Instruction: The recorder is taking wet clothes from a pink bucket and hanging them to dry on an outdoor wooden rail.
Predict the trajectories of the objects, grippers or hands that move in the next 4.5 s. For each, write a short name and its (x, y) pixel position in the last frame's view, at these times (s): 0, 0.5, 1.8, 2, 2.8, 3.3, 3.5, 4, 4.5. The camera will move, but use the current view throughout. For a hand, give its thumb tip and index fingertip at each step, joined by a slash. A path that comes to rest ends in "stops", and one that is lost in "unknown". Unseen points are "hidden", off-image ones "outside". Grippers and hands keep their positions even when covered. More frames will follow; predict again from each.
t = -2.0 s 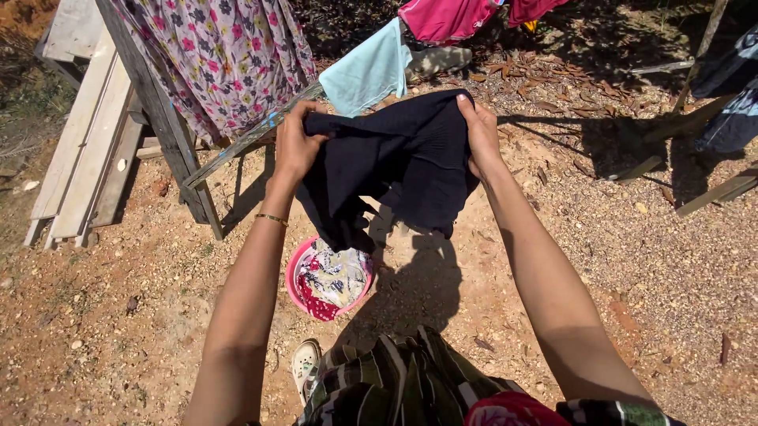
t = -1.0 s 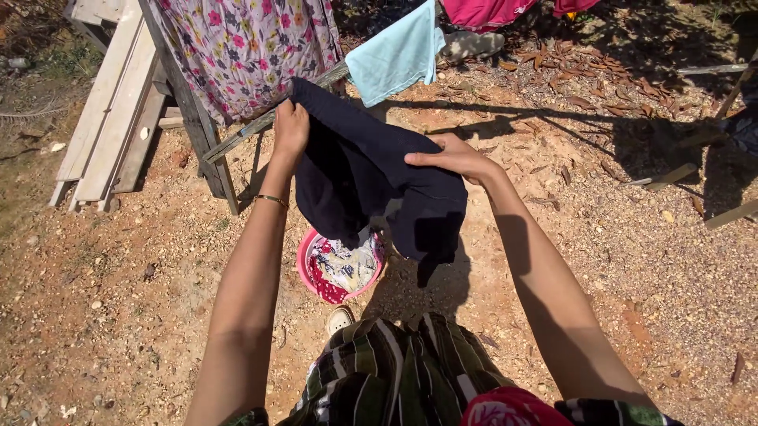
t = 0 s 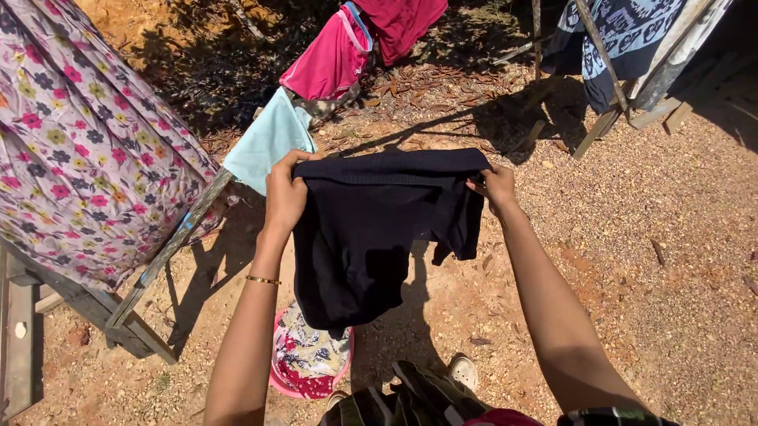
dark navy cardigan: (381, 219) (453, 179) (587, 101) (592, 87) (562, 91) (566, 75) (563, 80) (596, 72) (571, 93)
left hand: (294, 182)/(312, 160) (398, 127)/(390, 122) (513, 116)/(504, 123) (525, 78)/(520, 84) (528, 58)/(535, 29) (513, 33)/(504, 36) (521, 29)/(520, 44) (584, 15)/(592, 21) outside/(582, 22)
right hand: (484, 167)/(474, 165) (560, 110)/(550, 118) (696, 15)/(681, 35) (716, 19)/(701, 43) (595, 84)/(595, 72) (602, 51)/(596, 45) (594, 62)/(585, 63) (596, 67)/(573, 53) (557, 107)/(553, 104)

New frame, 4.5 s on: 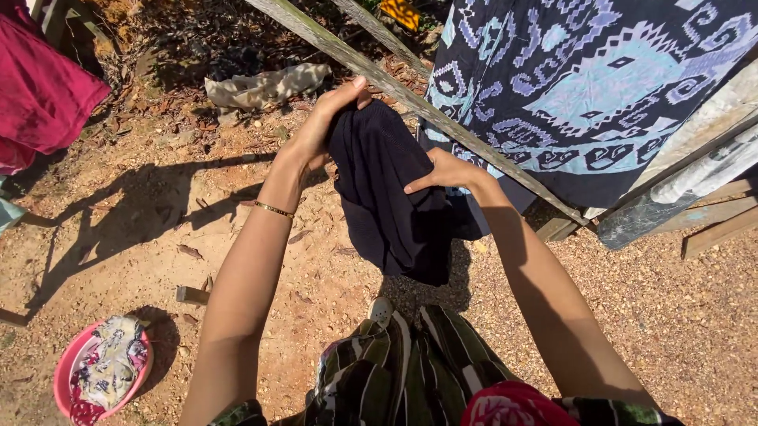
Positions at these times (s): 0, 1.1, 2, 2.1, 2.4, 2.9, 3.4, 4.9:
dark navy cardigan: (388, 189) (394, 204) (375, 177) (374, 175) (398, 176) (411, 178) (408, 178) (346, 228)
left hand: (353, 74)/(363, 108) (389, 137)/(390, 144) (316, 85)/(329, 97) (307, 79)/(320, 90) (322, 97)/(325, 90) (308, 114)/(313, 98) (310, 115)/(316, 108) (231, 187)/(255, 171)
right hand: (411, 189)/(422, 178) (392, 133)/(390, 116) (431, 194)/(427, 164) (439, 182)/(436, 154) (481, 147)/(481, 132) (519, 106)/(526, 89) (483, 143)/(490, 126) (395, 164)/(384, 146)

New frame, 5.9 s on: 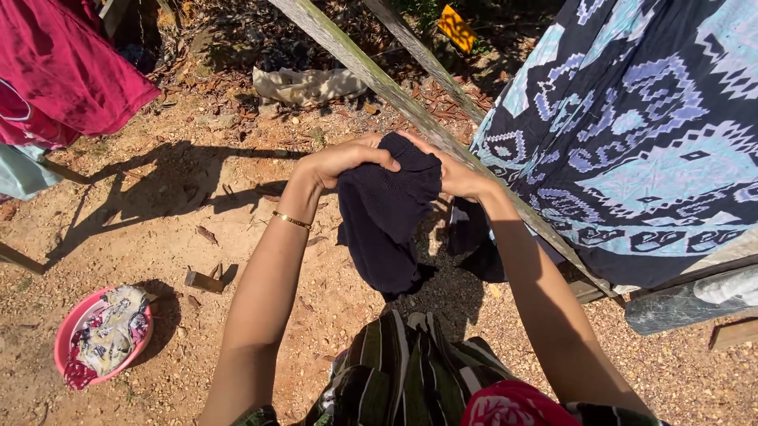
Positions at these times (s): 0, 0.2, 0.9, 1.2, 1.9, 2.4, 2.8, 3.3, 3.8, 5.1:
dark navy cardigan: (385, 211) (377, 196) (404, 181) (413, 128) (359, 151) (348, 136) (348, 129) (361, 112) (320, 120) (322, 113)
left hand: (394, 165)/(397, 162) (379, 138)/(381, 134) (305, 69)/(317, 64) (300, 80)/(303, 24) (306, 12)/(293, 5) (277, 16)/(234, 9) (259, 39)/(272, 45) outside outside outside
right hand: (420, 181)/(414, 140) (418, 201)/(407, 181) (483, 158)/(471, 136) (508, 19)/(518, 4) (382, 93)/(388, 94) (442, 168)/(445, 180) (426, 177)/(435, 188) (502, 96)/(494, 94) (455, 156)/(459, 160) (456, 159)/(458, 168)

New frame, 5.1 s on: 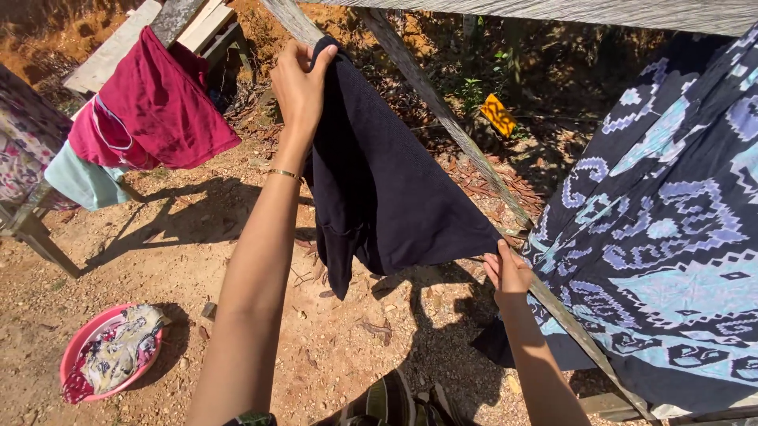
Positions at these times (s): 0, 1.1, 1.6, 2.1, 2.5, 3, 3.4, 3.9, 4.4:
dark navy cardigan: (385, 183) (408, 186) (375, 188) (368, 201) (368, 201) (368, 201) (368, 201) hidden hidden
left hand: (331, 46)/(313, 65) (315, 29)/(297, 31) (302, 42)/(274, 47) (286, 228)/(270, 219) (225, 345)/(219, 334) outside outside outside (48, 379)/(50, 375)
right hand: (501, 242)/(502, 251) (553, 215)/(546, 223) (502, 246)/(506, 242) (440, 248)/(438, 238) (310, 300)/(305, 298) (188, 356)/(188, 354) (111, 337)/(117, 343) (65, 306)/(71, 313) (69, 326)/(74, 333)

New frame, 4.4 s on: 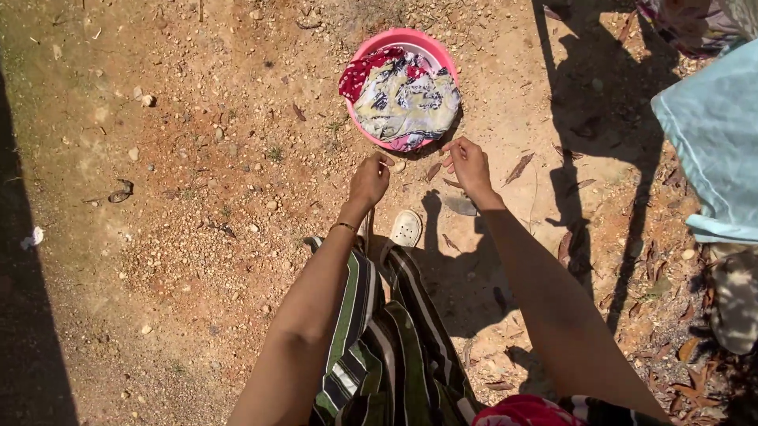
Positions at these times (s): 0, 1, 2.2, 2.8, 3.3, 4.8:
yellow, white and navy patterned garment: (407, 104) (428, 117) (447, 172) (546, 207) (572, 248) (521, 162)
left hand: (385, 170)/(388, 163) (392, 158)/(384, 147) (438, 159)/(442, 134) (471, 163)/(477, 105) (625, 233)/outside outside
right hand: (453, 143)/(444, 150) (411, 138)/(413, 134) (484, 218)/(512, 157) outside outside outside

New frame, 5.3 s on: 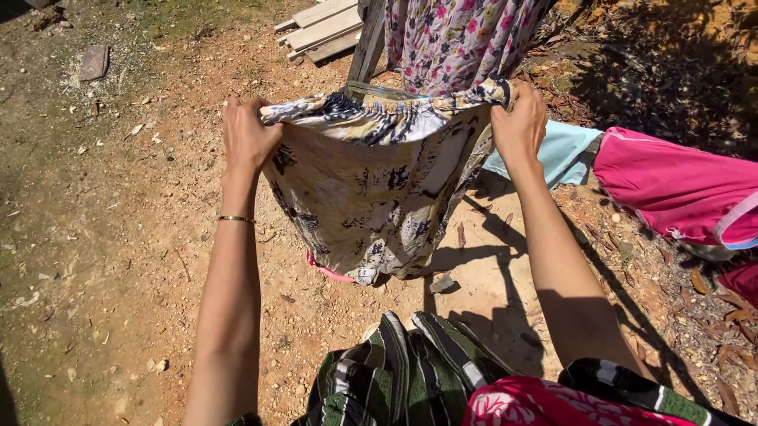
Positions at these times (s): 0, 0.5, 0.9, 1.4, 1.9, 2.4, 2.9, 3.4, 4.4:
yellow, white and navy patterned garment: (377, 178) (420, 177) (491, 166) (595, 182) (713, 84) outside outside (692, 70) (672, 79)
left hand: (271, 129)/(267, 117) (332, 109)/(352, 129) (446, 94)/(438, 63) (547, 55)/(538, 20) outside outside outside outside (548, 83)/(524, 78)
right hand: (499, 107)/(510, 97) (567, 127)/(561, 124) (650, 159)/(648, 152) outside outside outside outside outside (742, 144)/(738, 156)

